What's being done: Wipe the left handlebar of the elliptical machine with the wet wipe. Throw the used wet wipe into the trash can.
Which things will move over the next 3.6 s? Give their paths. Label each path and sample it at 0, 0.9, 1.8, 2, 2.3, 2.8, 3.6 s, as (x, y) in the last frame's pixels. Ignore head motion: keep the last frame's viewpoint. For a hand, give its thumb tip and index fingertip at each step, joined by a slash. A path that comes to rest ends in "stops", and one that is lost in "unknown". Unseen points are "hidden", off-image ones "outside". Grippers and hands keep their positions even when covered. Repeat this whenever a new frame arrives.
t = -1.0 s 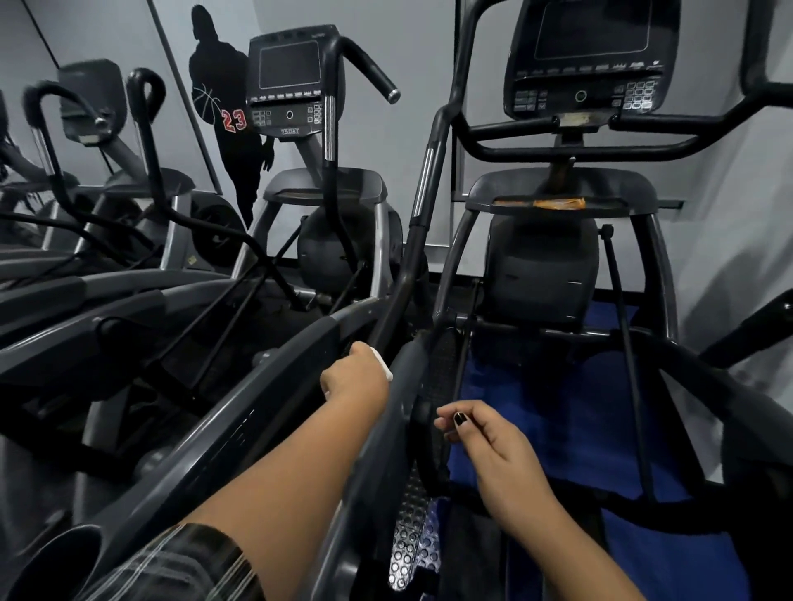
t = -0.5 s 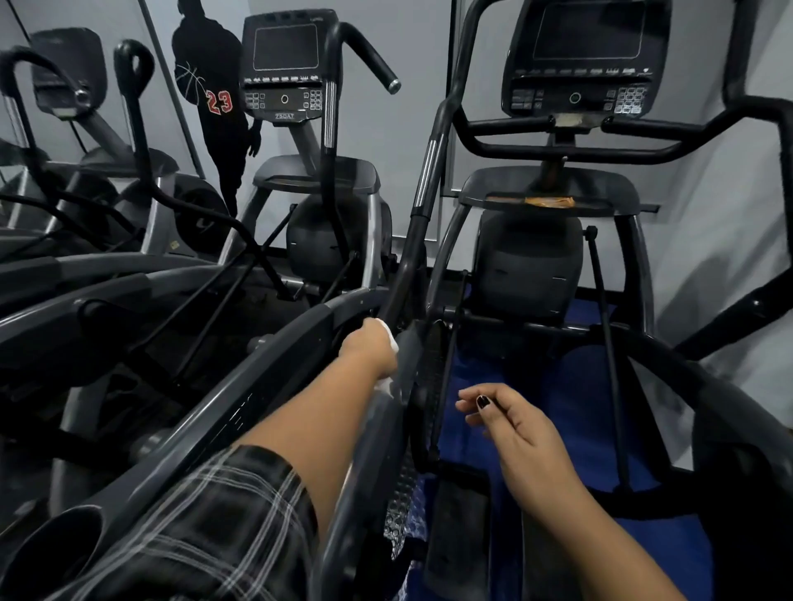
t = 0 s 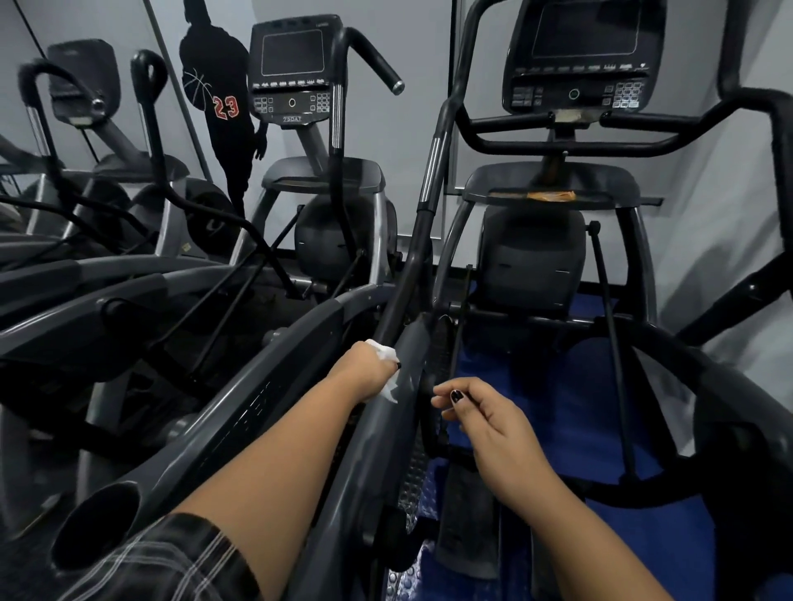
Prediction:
white wet wipe: (388, 364) (390, 362) (604, 600) outside outside outside outside
left hand: (387, 365)/(384, 375) (404, 358)/(383, 362) (595, 557)/(615, 536) outside outside outside outside
right hand: (456, 394)/(433, 394) (500, 485)/(474, 484) outside outside outside outside outside

